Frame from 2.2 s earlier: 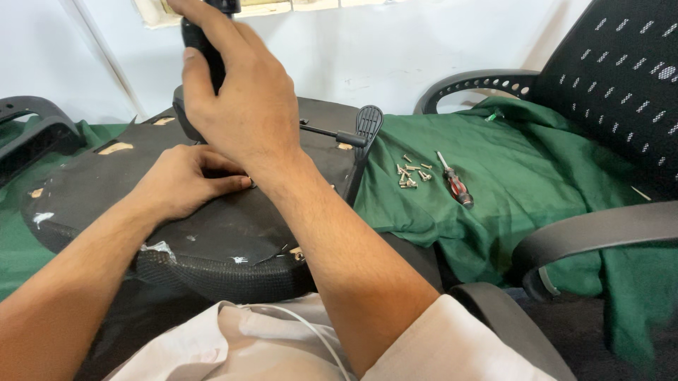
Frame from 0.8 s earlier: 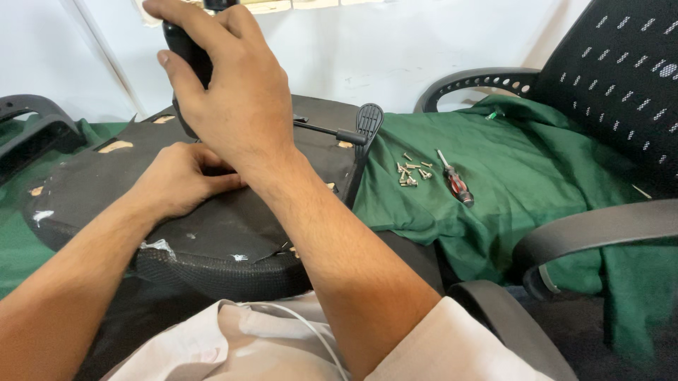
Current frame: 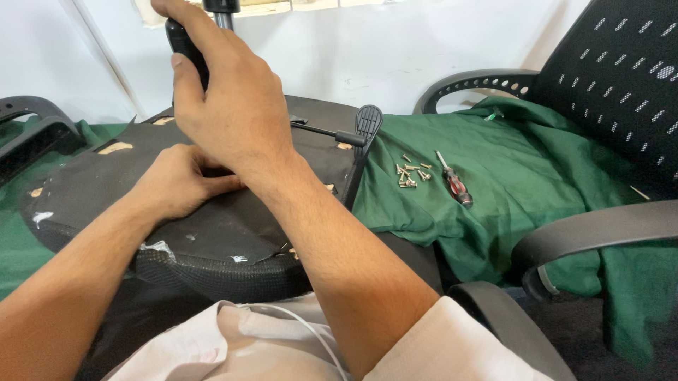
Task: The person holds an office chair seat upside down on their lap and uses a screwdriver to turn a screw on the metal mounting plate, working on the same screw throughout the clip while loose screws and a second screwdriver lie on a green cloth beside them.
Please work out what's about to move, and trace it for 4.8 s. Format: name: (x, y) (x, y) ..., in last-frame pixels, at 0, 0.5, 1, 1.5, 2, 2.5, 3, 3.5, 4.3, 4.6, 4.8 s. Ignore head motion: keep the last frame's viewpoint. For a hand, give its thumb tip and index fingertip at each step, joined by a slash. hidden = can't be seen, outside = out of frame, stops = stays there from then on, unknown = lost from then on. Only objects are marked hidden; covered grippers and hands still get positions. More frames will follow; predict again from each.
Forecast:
right hand: (176, 62)/(162, 10) (176, 62)/(166, 12) (173, 65)/(162, 13) (171, 61)/(162, 9) (172, 57)/(171, 14) (171, 61)/(169, 23) (166, 63)/(162, 26) (168, 66)/(163, 20) (185, 67)/(173, 10) (165, 69)/(160, 14) (175, 71)/(166, 10)

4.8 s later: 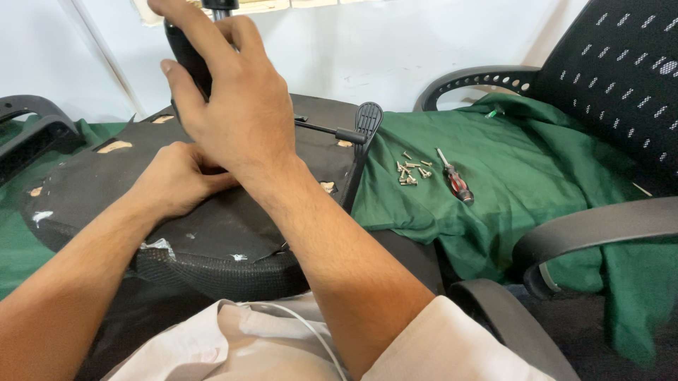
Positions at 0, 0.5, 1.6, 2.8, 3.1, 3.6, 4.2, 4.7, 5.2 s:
black-handled screwdriver: (196, 68) (203, 63) (198, 59) (210, 60) (210, 58) (213, 60) (197, 54) (204, 58) (213, 56)
left hand: (238, 177)/(230, 176) (235, 182)/(237, 167) (226, 177)/(231, 166) stops
right hand: (173, 69)/(163, 6) (184, 74)/(177, 4) (196, 71)/(168, 1) (192, 61)/(177, 1) (193, 57)/outside (199, 66)/outside (195, 71)/outside (187, 73)/(179, 2) (206, 68)/outside

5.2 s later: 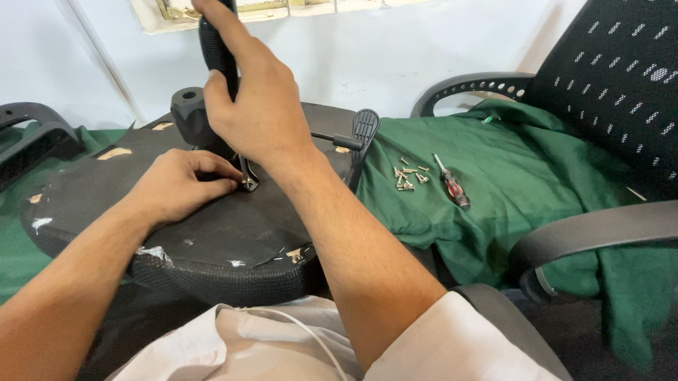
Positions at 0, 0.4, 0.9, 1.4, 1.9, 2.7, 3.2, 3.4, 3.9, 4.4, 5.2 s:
left hand: (230, 186)/(237, 175) (234, 186)/(237, 175) (246, 181)/(242, 176) (247, 183)/(239, 175) (242, 190)/(238, 178) (240, 189)/(239, 180) stops
right hand: (216, 77)/(207, 5) (212, 77)/(213, 8) (216, 78)/outside (217, 76)/outside (206, 79)/(191, 2) (200, 84)/(189, 10) (218, 87)/(201, 9) (200, 85)/(187, 10) (227, 88)/(196, 8) (211, 81)/(208, 7) (233, 95)/(220, 22)

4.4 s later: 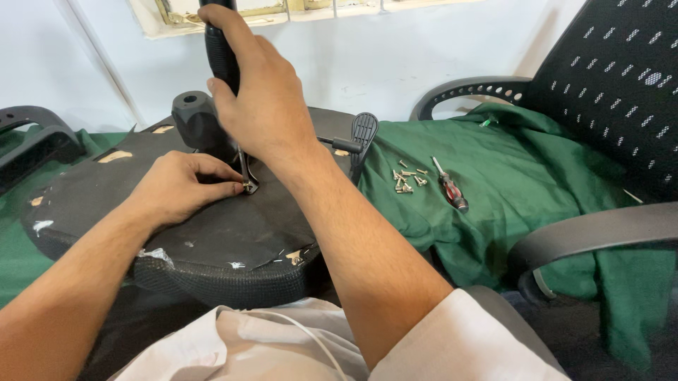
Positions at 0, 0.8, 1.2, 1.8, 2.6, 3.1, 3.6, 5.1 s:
black-handled screwdriver: (225, 70) (226, 69) (223, 73) (206, 76) (203, 75) (211, 70) (210, 76) (215, 78)
right hand: (210, 81)/(207, 7) (233, 95)/(219, 22) (203, 86)/(206, 10) (184, 93)/(188, 13) (192, 89)/(191, 10) (221, 88)/(195, 2) (198, 91)/(187, 15) (192, 90)/(186, 19)

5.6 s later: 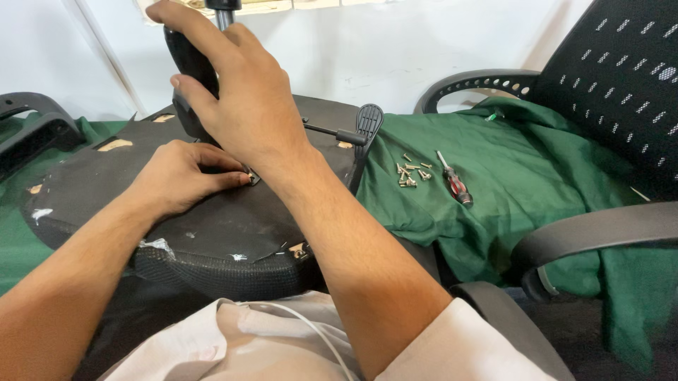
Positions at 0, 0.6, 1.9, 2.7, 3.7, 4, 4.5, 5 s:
black-handled screwdriver: (199, 70) (207, 64) (226, 65) (211, 55) (211, 65) (215, 59) (217, 63) (224, 64)
right hand: (176, 80)/(161, 13) (199, 77)/(177, 7) (203, 64)/(205, 5) (204, 62)/(186, 5) (193, 70)/(178, 11) (206, 64)/(183, 7) (195, 69)/(181, 13) (209, 66)/(189, 9)

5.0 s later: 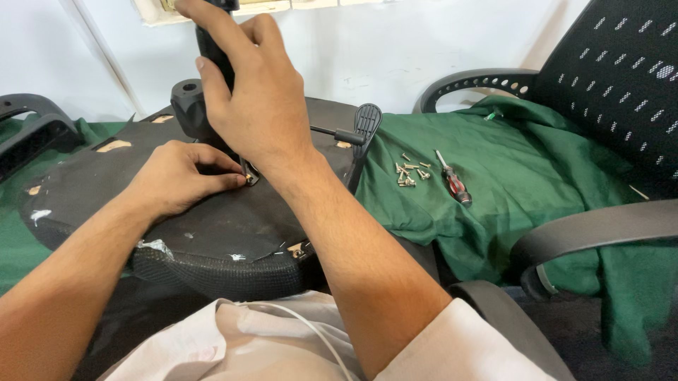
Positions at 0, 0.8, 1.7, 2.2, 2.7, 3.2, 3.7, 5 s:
black-handled screwdriver: (221, 62) (217, 64) (212, 67) (206, 68) (209, 63) (212, 54) (212, 68) (201, 49)
right hand: (206, 65)/(186, 8) (190, 68)/(189, 2) (196, 79)/(186, 9) (177, 73)/(178, 9) (193, 68)/(184, 6) (209, 66)/(193, 3) (191, 70)/(182, 13) (198, 64)/(185, 3)

